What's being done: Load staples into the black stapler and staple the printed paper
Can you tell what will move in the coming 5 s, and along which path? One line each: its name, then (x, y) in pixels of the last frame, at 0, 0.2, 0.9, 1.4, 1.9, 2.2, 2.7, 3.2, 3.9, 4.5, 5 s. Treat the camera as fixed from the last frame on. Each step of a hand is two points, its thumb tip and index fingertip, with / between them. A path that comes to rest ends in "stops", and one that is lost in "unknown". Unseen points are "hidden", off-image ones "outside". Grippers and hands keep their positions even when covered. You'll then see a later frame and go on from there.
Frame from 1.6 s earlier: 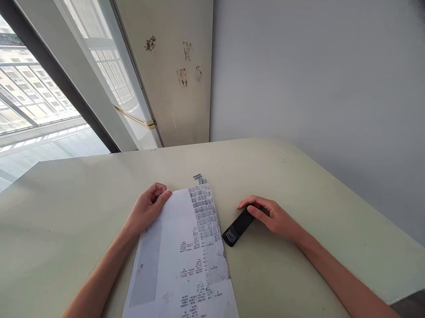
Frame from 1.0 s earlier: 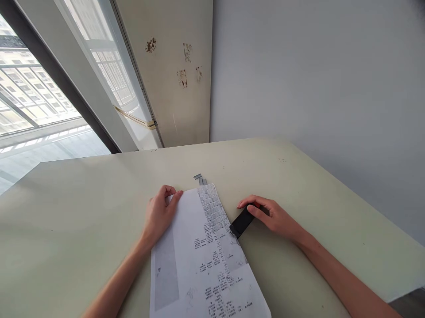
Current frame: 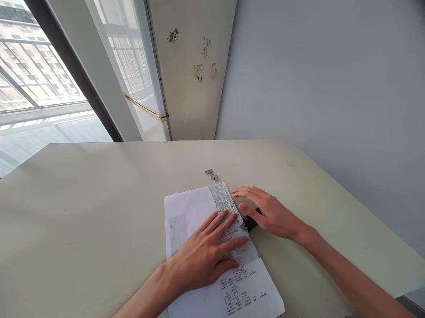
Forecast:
black stapler: (253, 220) (249, 228) (247, 228) (248, 229) (246, 229) (246, 229) (245, 230) (260, 222) (254, 224) (273, 206) (287, 193)
printed paper: (212, 250) (216, 253) (217, 259) (217, 260) (217, 261) (217, 261) (217, 260) (216, 257) (199, 255) (195, 249) (282, 241)
left hand: (237, 264)/(249, 240) (240, 272)/(249, 244) (241, 276)/(249, 249) stops
right hand: (240, 206)/(231, 198) (236, 213)/(223, 206) (235, 208)/(226, 201) (236, 207)/(227, 201) (235, 209)/(226, 201) (236, 209)/(226, 201) (236, 211)/(227, 200) (234, 211)/(224, 196) (258, 204)/(249, 216) (288, 181)/(278, 207) (313, 170)/(292, 195)

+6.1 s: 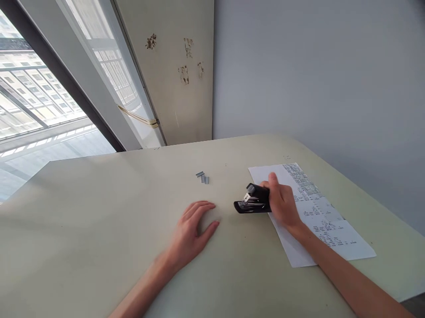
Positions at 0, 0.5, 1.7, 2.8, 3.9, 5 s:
black stapler: (255, 200) (209, 212) stops
left hand: (217, 221)/(217, 208) (205, 217)/(204, 212) (201, 223)/(198, 211) (188, 223)/(196, 221) (184, 214)/(183, 208) (190, 221)/(196, 216)
right hand: (269, 174)/(274, 201) (215, 191)/(222, 210) (223, 183)/(221, 188) (221, 186)/(218, 198) stops

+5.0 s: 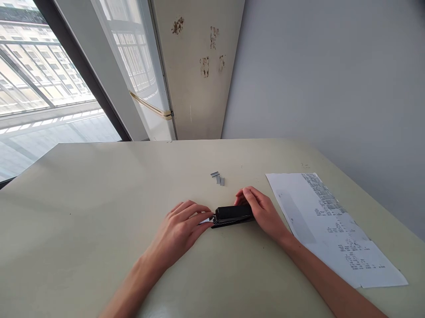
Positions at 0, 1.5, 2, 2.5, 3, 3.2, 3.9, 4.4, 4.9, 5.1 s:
black stapler: (232, 215) (240, 198) (237, 203) (237, 203) (237, 203) (237, 203) (237, 203) (237, 203) (237, 204) (232, 202)
silver staple strip: hidden (208, 214) (222, 221) (254, 179) (276, 169) (276, 170) (333, 185) (340, 192) (348, 200) (348, 200)
left hand: (209, 222)/(216, 218) (205, 212)/(207, 201) (217, 221)/(216, 222) (215, 217)/(216, 210) (211, 213)/(209, 204) (211, 215)/(211, 207) (212, 213)/(210, 204) (210, 209)/(200, 193) (213, 218)/(206, 198) (209, 217)/(205, 200)
right hand: (243, 188)/(238, 202) (237, 200)/(239, 188) (226, 224)/(223, 207) (258, 183)/(252, 185) (275, 165)/(278, 172) (274, 166)/(276, 171) (325, 185)/(339, 188) (307, 170)/(303, 182) (256, 178)/(242, 187) (247, 176)/(238, 185)

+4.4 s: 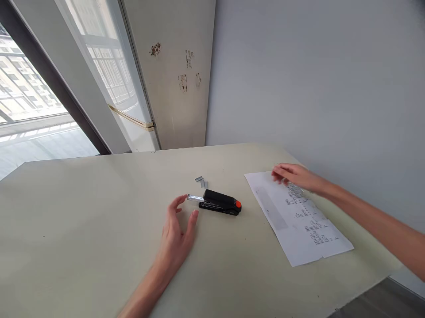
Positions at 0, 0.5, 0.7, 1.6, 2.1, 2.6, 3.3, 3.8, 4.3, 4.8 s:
black stapler: (220, 202) (220, 204) (215, 203) (163, 185) (163, 181) stops
printed paper: (293, 216) (293, 216) (293, 216) (293, 216) (293, 216) (293, 216) (293, 216) (293, 216) (275, 229) (207, 264)
left hand: (195, 212)/(186, 199) (198, 220)/(192, 203) (195, 220)/(190, 205) (158, 191)/(151, 187) (147, 207)/(141, 199) (153, 210)/(155, 212) (159, 209)/(158, 210) (158, 209)/(158, 212) (158, 212)/(160, 215) (173, 225)/(168, 211)
right hand: (274, 169)/(274, 180) (233, 179)/(224, 189) (226, 179)/(219, 188) (289, 212)/(284, 211) (294, 231)/(290, 229) (294, 229)/(292, 229) (293, 224)/(289, 227) (292, 225)/(289, 227) (277, 244)/(275, 247) (244, 265)/(242, 274)

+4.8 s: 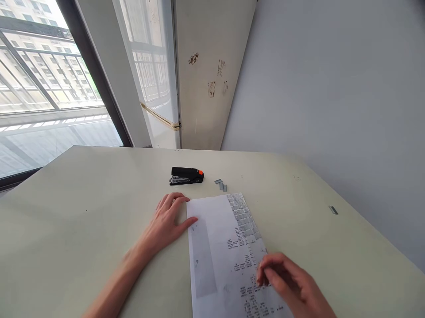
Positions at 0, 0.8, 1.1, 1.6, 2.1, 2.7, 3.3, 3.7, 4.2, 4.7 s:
black stapler: (187, 176) (187, 176) (187, 176) (189, 173) (259, 206) (268, 215) stops
printed paper: (228, 258) (205, 256) (202, 245) stops
silver staple strip: (218, 181) (218, 181) (218, 181) (218, 181) (218, 181) (218, 181) (218, 181) (218, 181) (218, 179) (231, 200)
left hand: (195, 217)/(191, 203) (188, 225)/(189, 205) (184, 199)/(182, 185) (193, 172)/(186, 169) (262, 207)/(257, 201) (257, 225)/(257, 209) (252, 217)/(252, 216) (239, 218)/(237, 211) (221, 179)/(220, 178) (236, 199)/(237, 199)
right hand: (267, 265)/(261, 275) (255, 213)/(251, 218) (261, 200)/(255, 204) (263, 199)/(257, 203) (279, 185)/(273, 188) (272, 188)/(267, 192) (272, 193)/(264, 201) (271, 195)/(263, 204) stops

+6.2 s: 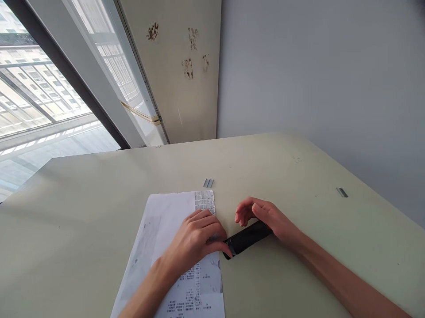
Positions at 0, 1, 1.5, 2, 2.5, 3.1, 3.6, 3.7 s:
black stapler: (248, 238) (245, 246) (245, 248) (244, 250) (245, 249) (246, 249) (237, 253) (237, 254)
printed paper: (174, 254) (173, 261) (178, 267) (178, 269) (181, 274) (193, 290) (199, 289) (200, 288)
left hand: (235, 246)/(224, 242) (172, 195)/(166, 200) (171, 197)/(168, 200) (161, 203)/(159, 206) (168, 203)/(166, 206) (215, 312)/(223, 277) outside/(240, 271) (236, 316)/(240, 269)
right hand: (251, 202)/(238, 216) (239, 221)/(238, 231) (238, 223)/(237, 230) (239, 222)/(238, 230) (240, 220)/(237, 227) (236, 218)/(230, 211) (217, 227)/(206, 216) (218, 226)/(209, 216)

